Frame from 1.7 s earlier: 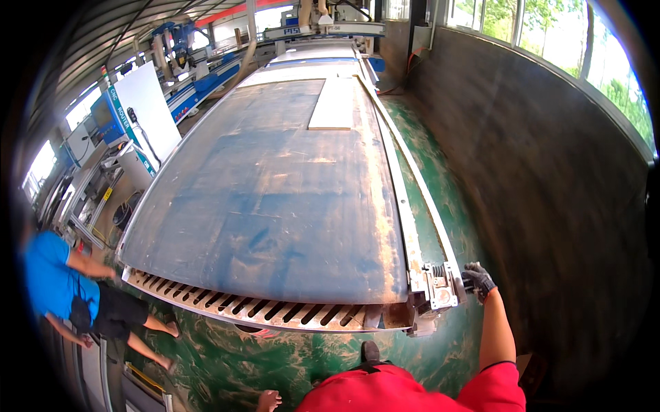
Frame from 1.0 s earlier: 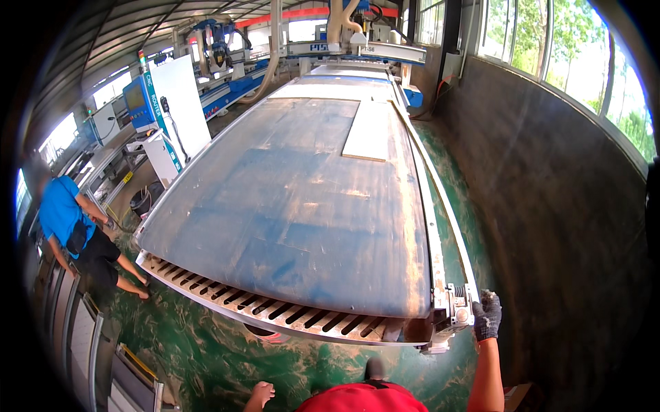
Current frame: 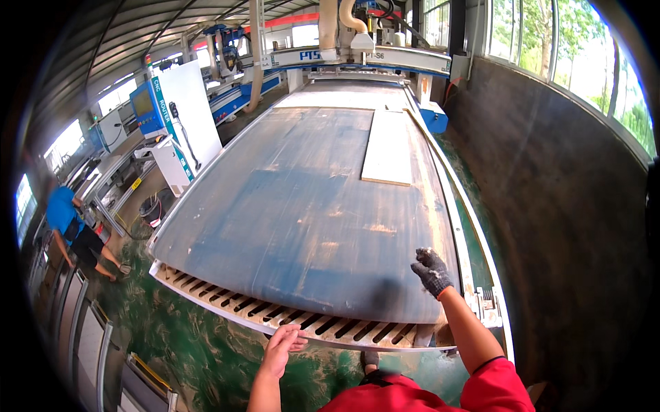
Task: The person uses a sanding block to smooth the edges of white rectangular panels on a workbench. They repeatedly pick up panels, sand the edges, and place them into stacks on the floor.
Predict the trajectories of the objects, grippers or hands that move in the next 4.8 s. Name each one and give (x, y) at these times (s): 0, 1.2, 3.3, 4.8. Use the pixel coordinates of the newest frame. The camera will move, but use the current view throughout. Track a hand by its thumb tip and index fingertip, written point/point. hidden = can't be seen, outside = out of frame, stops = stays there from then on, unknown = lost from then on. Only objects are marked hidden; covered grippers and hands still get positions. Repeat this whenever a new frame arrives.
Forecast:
long white rectangular panel: (388, 144) (393, 139) (323, 235) (319, 215)
left hand: (293, 332)/(299, 328) (360, 181)/(352, 186) (276, 330)/(285, 322) (230, 399)/(235, 395)
right hand: (412, 265)/(417, 251) (407, 190)/(409, 190) (306, 321)/(292, 311) (359, 166)/(355, 159)

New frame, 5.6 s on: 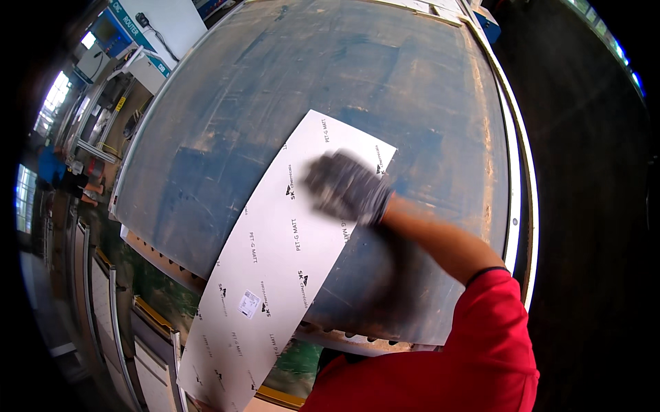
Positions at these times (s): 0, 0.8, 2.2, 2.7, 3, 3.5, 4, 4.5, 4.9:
long white rectangular panel: hidden (271, 267) (234, 362) (236, 364) (234, 368) (241, 365) (248, 365) (244, 361) (268, 331)
right hand: (320, 200)/(310, 183) (333, 132)/(343, 106) outside outside (231, 411)/(212, 403) outside outside (277, 382)/(283, 381) (308, 334)/(307, 332)

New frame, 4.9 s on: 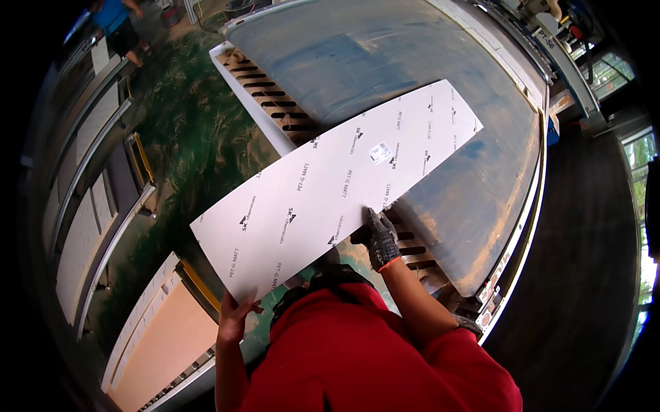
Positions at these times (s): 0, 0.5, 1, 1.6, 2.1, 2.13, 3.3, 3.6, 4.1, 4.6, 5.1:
long white rectangular panel: (346, 185) (348, 174) (348, 174) (350, 170) (325, 179) (324, 179) (295, 189) (273, 218) (231, 200) (129, 157) (112, 117)
left hand: (252, 297)/(247, 283) (247, 310)/(236, 309) (203, 315)/(211, 326) (206, 275)/(217, 262) (183, 283)/(193, 272) (183, 283)/(192, 272) (162, 293)/(173, 282) (163, 302)/(174, 296) (158, 304)/(171, 308) (133, 316)/(148, 312) (97, 244)/(109, 244)
right hand: (374, 210)/(366, 212) (375, 200)/(365, 201) (376, 200)/(364, 204) (392, 190)/(377, 203) (353, 208)/(348, 219) (351, 210)/(348, 220) (446, 173)/(453, 174) (386, 195)/(369, 189) (300, 164)/(294, 155) (171, 66)/(172, 63) (162, 18)/(161, 25)

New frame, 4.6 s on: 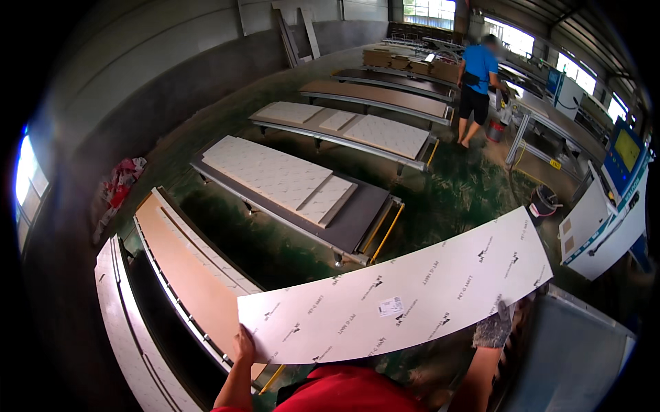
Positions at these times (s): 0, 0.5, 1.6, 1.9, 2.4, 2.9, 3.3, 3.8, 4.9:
long white rectangular panel: (397, 304) (422, 224) (451, 146) (433, 131) (394, 118) (355, 111) (323, 102) (293, 93) (284, 64)
left hand: (239, 324)/(251, 338) (289, 242)/(295, 258) (375, 152)/(375, 165) (366, 131)/(367, 142) (333, 131)/(334, 139) (304, 131)/(309, 139) (270, 113)/(272, 120) (246, 106)/(247, 112) unknown
right hand: (501, 304)/(502, 290) (535, 212)/(525, 209) (529, 143)/(531, 142) (503, 126)/(501, 129) (443, 106)/(440, 111) (397, 92)/(398, 97) (372, 89)/(375, 95) (334, 79)/(338, 85) (307, 47)/(305, 53)

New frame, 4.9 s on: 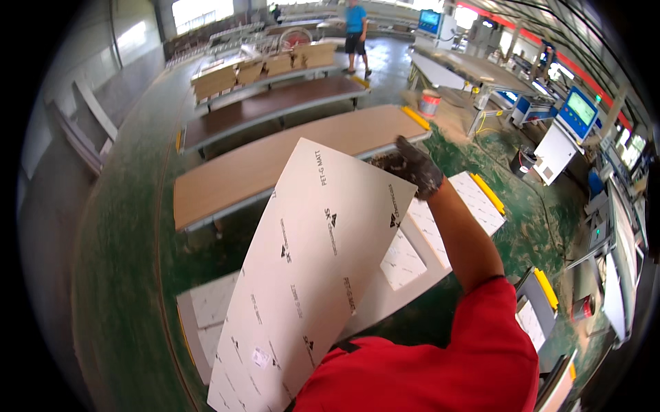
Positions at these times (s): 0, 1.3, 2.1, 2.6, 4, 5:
long white rectangular panel: (294, 283) (212, 325) (244, 363) (388, 326) (452, 262) (438, 266)
right hand: (402, 133)/(369, 163) (286, 351)/(297, 292) (298, 372)/(287, 348) (456, 333)/(483, 302) (491, 283)/(502, 267) (502, 287)/(519, 260)

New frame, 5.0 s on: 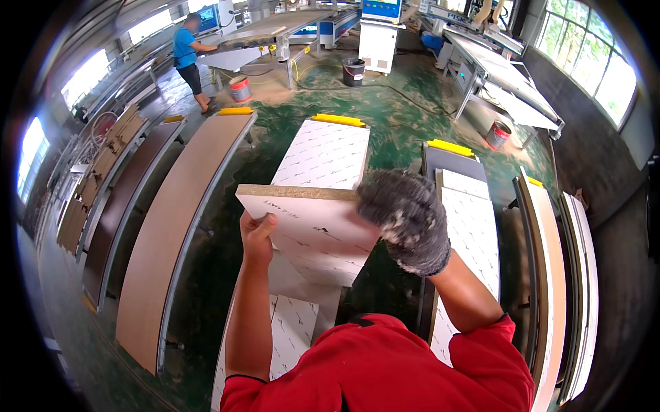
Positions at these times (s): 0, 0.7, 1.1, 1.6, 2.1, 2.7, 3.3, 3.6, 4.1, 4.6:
long white rectangular panel: (315, 239) (291, 235) (323, 237) (302, 235) (301, 237) (327, 227) (292, 237) (315, 222) stops
left hand: (273, 214)/(273, 197) (270, 204)/(270, 190) (299, 208)/(291, 187) (276, 210)/(268, 194) (277, 210)/(267, 194) (276, 206)/(269, 181) (256, 209)/(256, 194) (274, 206)/(269, 191) (275, 202)/(267, 188) (268, 202)/(261, 188)
right hand: (379, 214)/(368, 182) (284, 215)/(303, 157) (335, 216)/(352, 160) (283, 215)/(301, 168) (304, 190)/(329, 140) (263, 214)/(268, 175) (289, 207)/(312, 168) (189, 310)/(159, 258) (442, 158)/(439, 140) (447, 172)/(422, 152)

